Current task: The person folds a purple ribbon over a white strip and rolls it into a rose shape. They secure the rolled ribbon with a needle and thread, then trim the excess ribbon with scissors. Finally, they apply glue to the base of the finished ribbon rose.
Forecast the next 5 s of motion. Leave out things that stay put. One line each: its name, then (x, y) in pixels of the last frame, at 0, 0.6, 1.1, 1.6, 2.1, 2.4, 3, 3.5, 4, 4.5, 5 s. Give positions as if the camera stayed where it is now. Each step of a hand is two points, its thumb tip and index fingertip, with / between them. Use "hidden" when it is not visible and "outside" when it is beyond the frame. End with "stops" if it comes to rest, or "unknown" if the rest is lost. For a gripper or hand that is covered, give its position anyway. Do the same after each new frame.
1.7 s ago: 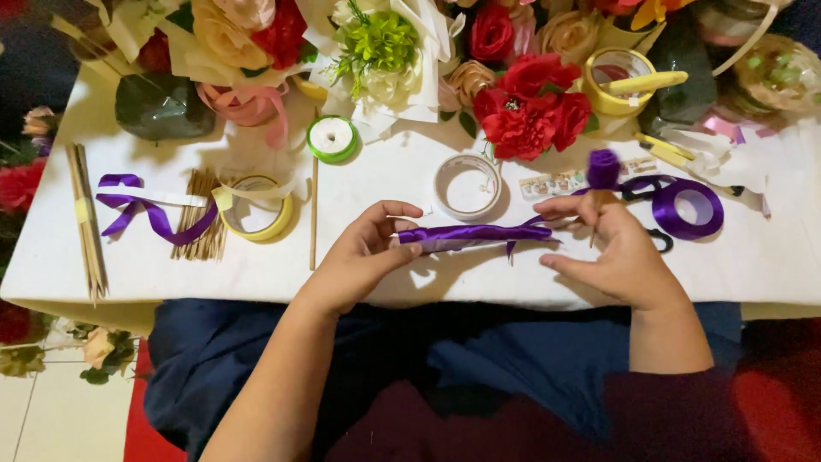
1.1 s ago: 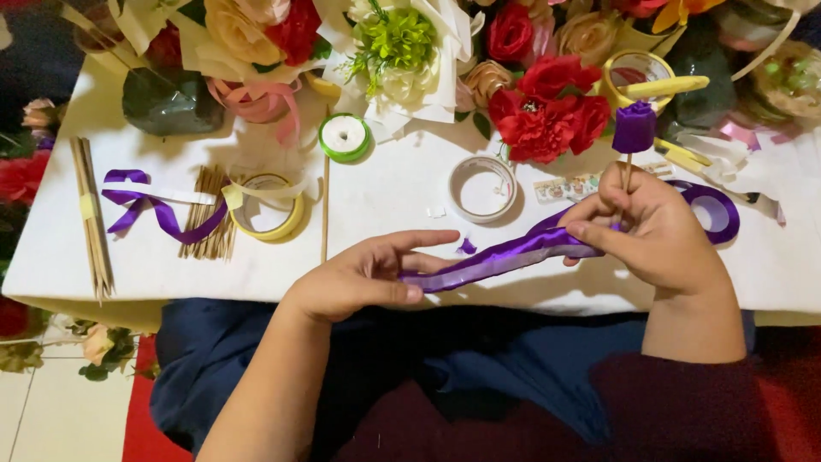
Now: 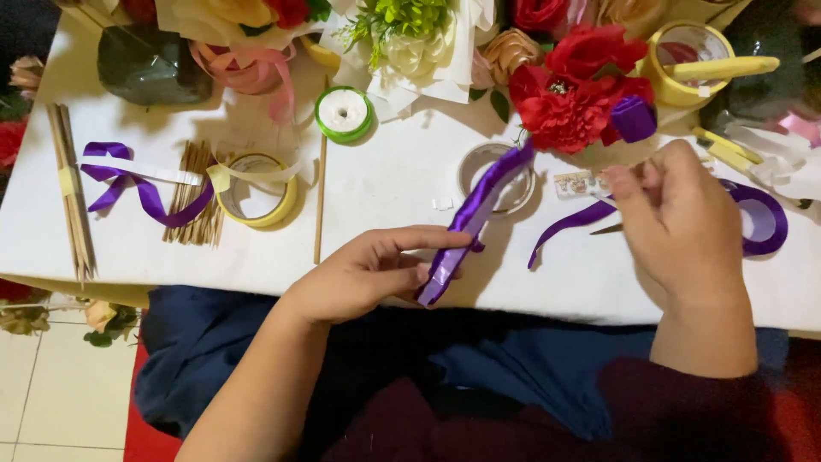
folded purple ribbon strip: (472, 221) (455, 210) (460, 220) (460, 216) (461, 214) (460, 208) (461, 212) (454, 217) (454, 218) (462, 222) (448, 220)
purple ribbon rose on a wooden stick: (632, 119) (457, 293) (443, 312) (449, 306) (452, 293) (455, 293) (463, 308) (466, 353) (469, 316) (474, 306) (491, 297)
left hand: (433, 275)/(472, 243) (441, 302)/(468, 224) (442, 314)/(474, 232) (438, 312)/(475, 226) (440, 319)/(475, 225) (439, 318)/(475, 225) (446, 295)/(471, 215) (453, 290)/(470, 218) (464, 291)/(470, 225) (442, 284)/(476, 233) (440, 273)/(475, 224)
right hand: (625, 182)/(649, 200) (501, 276)/(491, 265) (488, 282)/(483, 284) (492, 280)/(490, 282) (491, 278)/(485, 283) (495, 276)/(490, 284) (494, 290)/(494, 282) (488, 314)/(499, 309) (501, 288)/(508, 283) (504, 285)/(509, 278) (514, 276)/(513, 272)

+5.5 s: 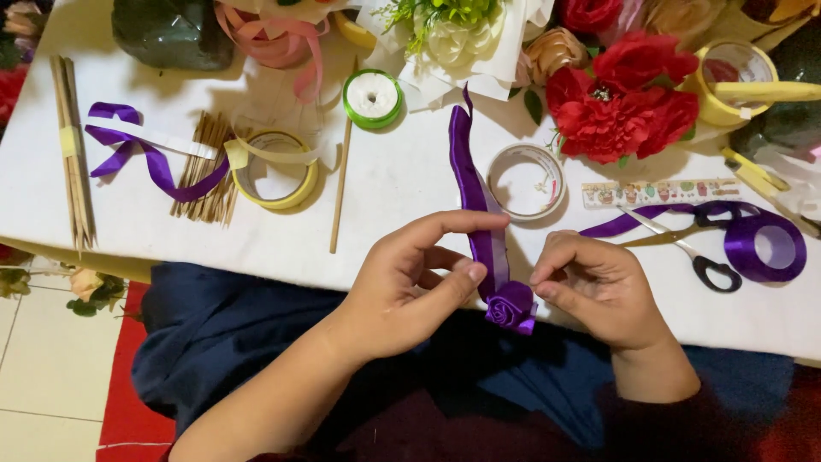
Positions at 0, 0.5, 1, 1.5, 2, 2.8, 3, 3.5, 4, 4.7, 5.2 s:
folded purple ribbon strip: (477, 203) (478, 195) (472, 186) (477, 189) (483, 199) (482, 201) (490, 205) (495, 212) (495, 218) (487, 221) (490, 227)
purple ribbon rose on a wooden stick: (509, 307) (502, 296) (501, 281) (506, 300) (502, 304) (507, 304) (508, 303) (510, 310) (502, 321) stops
left hand: (482, 265)/(503, 223) (483, 280)/(508, 226) (505, 304)/(503, 211) (481, 280)/(505, 223) (477, 272)/(508, 238) (481, 272)/(501, 223) (479, 270)/(502, 227) (479, 276)/(507, 222) (493, 277)/(508, 230) (493, 275)/(515, 250) (488, 291)/(525, 250)
right hand: (537, 285)/(535, 282) (539, 278)/(534, 277) (540, 274)/(534, 279) (542, 280)/(537, 281) (538, 284)/(538, 286) (542, 280)/(538, 285) (543, 279)/(539, 287) (540, 283)/(539, 288) (538, 292)/(541, 296) (540, 292)/(546, 300) (544, 284)/(549, 300)

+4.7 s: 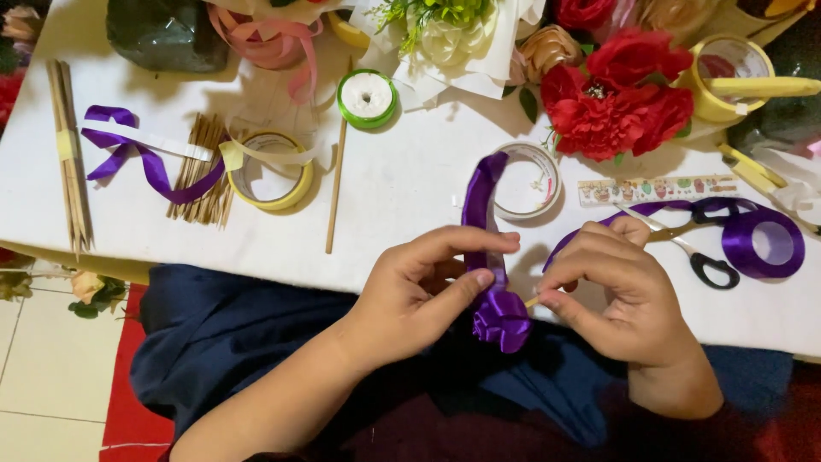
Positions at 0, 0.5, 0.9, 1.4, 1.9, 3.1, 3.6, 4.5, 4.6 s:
folded purple ribbon strip: (481, 221) (485, 226) (488, 227) (493, 226) (496, 232) (488, 245) (495, 236) (497, 228) (496, 227)
purple ribbon rose on a wooden stick: (500, 320) (503, 320) (507, 325) (512, 312) (515, 316) (513, 318) (514, 309) (505, 292) (504, 286)
left hand: (487, 275)/(510, 249) (484, 290)/(520, 249) (495, 307)/(524, 246) (489, 296)/(531, 250) (486, 306)/(532, 255) (499, 298)/(517, 243) (494, 292)/(523, 245) (484, 266)/(514, 231) (482, 267)/(509, 225)
right hand: (536, 291)/(542, 299) (540, 283)/(545, 299) (541, 287)/(547, 300) (540, 278)/(550, 293) (538, 283)/(551, 300) (536, 284)/(547, 303) (540, 279)/(549, 300) (540, 264)/(543, 281) (540, 261)/(541, 279)

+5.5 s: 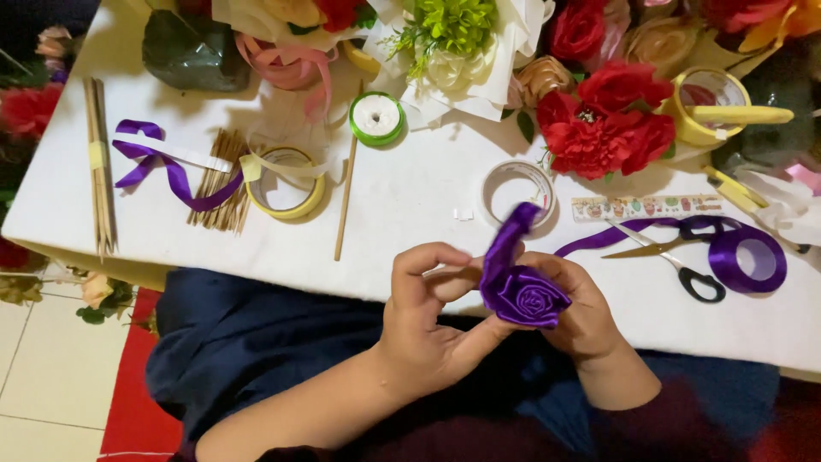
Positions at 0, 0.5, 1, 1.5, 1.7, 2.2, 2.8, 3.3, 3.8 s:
folded purple ribbon strip: (505, 246) (611, 241) (564, 259) (575, 308) (580, 328) (553, 331) (559, 325) stops
purple ribbon rose on a wooden stick: (531, 300) (591, 301) (577, 328) (552, 390) (545, 421) (529, 423) (542, 396) (544, 384) (555, 368)
left hand: (518, 318)/(477, 248) (575, 325)/(569, 277) outside/(618, 286) (565, 341)/(572, 285) (569, 354)/(579, 309) (558, 344)/(562, 317) (557, 336)/(571, 330) (561, 342)/(575, 335) (559, 333)/(587, 316)
right hand: (532, 298)/(512, 281) (616, 291)/(562, 281) (611, 327)/(584, 312) (587, 369)/(592, 351) (596, 398)/(569, 393) (637, 418)/(558, 410) (596, 390)/(600, 387) (592, 370)/(598, 369) (598, 347)/(592, 351)

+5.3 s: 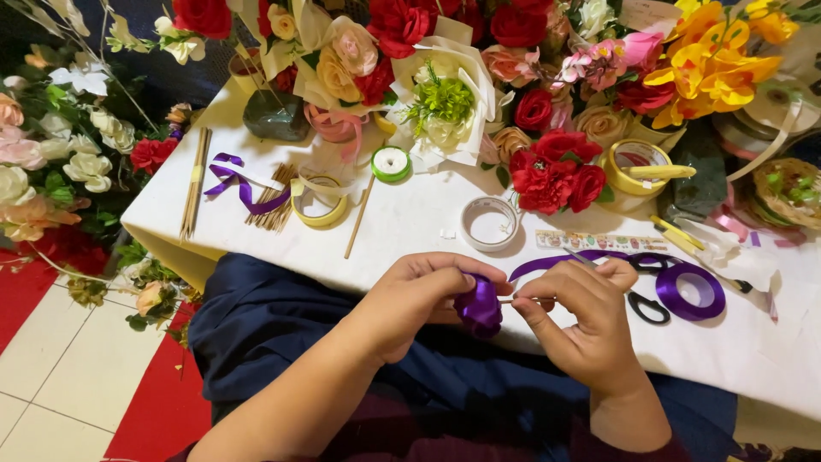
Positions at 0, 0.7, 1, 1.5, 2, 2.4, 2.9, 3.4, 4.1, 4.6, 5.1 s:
folded purple ribbon strip: (477, 290) (469, 288) (481, 291) (501, 297) (493, 327) (506, 317) (521, 303) (533, 303) (527, 307) (522, 288) (529, 307)
purple ribbon rose on a wooden stick: (480, 308) (473, 307) (487, 304) (501, 302) (493, 326) (504, 316) (523, 303) (536, 304) (527, 304) (522, 284) (527, 302)
left hand: (473, 282)/(502, 279) (476, 266)/(500, 280) (488, 305)/(506, 280) (513, 375)/(494, 223) (549, 354)/(528, 310) (548, 372)/(526, 272) (507, 294)/(494, 275) (518, 353)/(490, 249) (497, 307)/(486, 272) (481, 295)/(472, 262) (482, 298)/(477, 277)
right hand: (517, 295)/(519, 308) (531, 294)/(480, 293) (527, 294)/(494, 278) (524, 306)/(509, 264) (506, 323)/(492, 294) (510, 341)/(497, 315) (510, 417)/(498, 389) (537, 317)/(517, 291) (512, 300)/(526, 279) (525, 305)/(518, 275) (540, 312)/(523, 291)

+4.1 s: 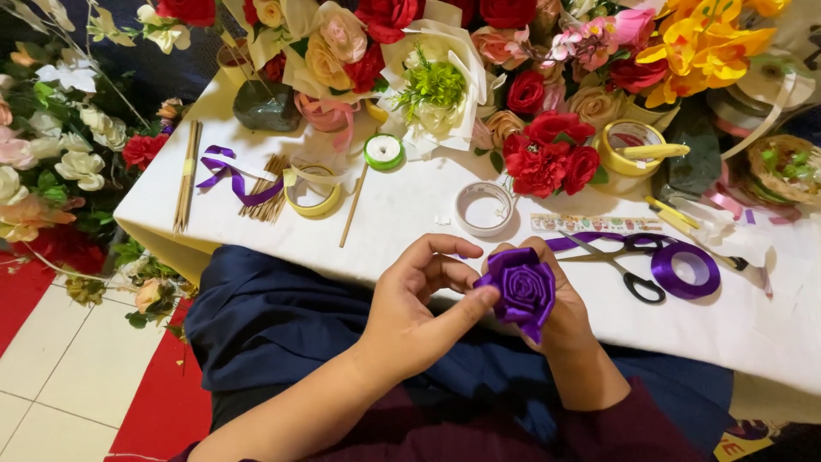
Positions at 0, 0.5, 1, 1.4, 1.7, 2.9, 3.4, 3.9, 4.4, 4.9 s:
folded purple ribbon strip: (521, 291) (516, 273) (523, 292) (523, 290) (520, 291) (494, 302) (484, 297) (489, 276) (475, 267) (471, 279)
purple ribbon rose on a wooden stick: (521, 289) (516, 269) (520, 287) (523, 286) (520, 288) (492, 303) (483, 301) (489, 275) (474, 263) (468, 277)
left hand: (489, 291)/(477, 257) (473, 280)/(464, 248) (474, 282)/(468, 261) (498, 280)/(494, 270) (492, 277)/(488, 266) (498, 267)/(492, 272) (472, 260)/(476, 256) (492, 299)/(486, 252) (474, 274)/(471, 242) (486, 305)/(474, 232)
right hand: (506, 286)/(520, 264) (519, 290)/(511, 260) (533, 296)/(516, 276) (544, 277)/(533, 258) (543, 280)/(535, 267) (513, 290)/(516, 276) (512, 293)/(512, 270) (512, 284)/(514, 264) (494, 292)/(495, 260) (484, 287)/(493, 261)

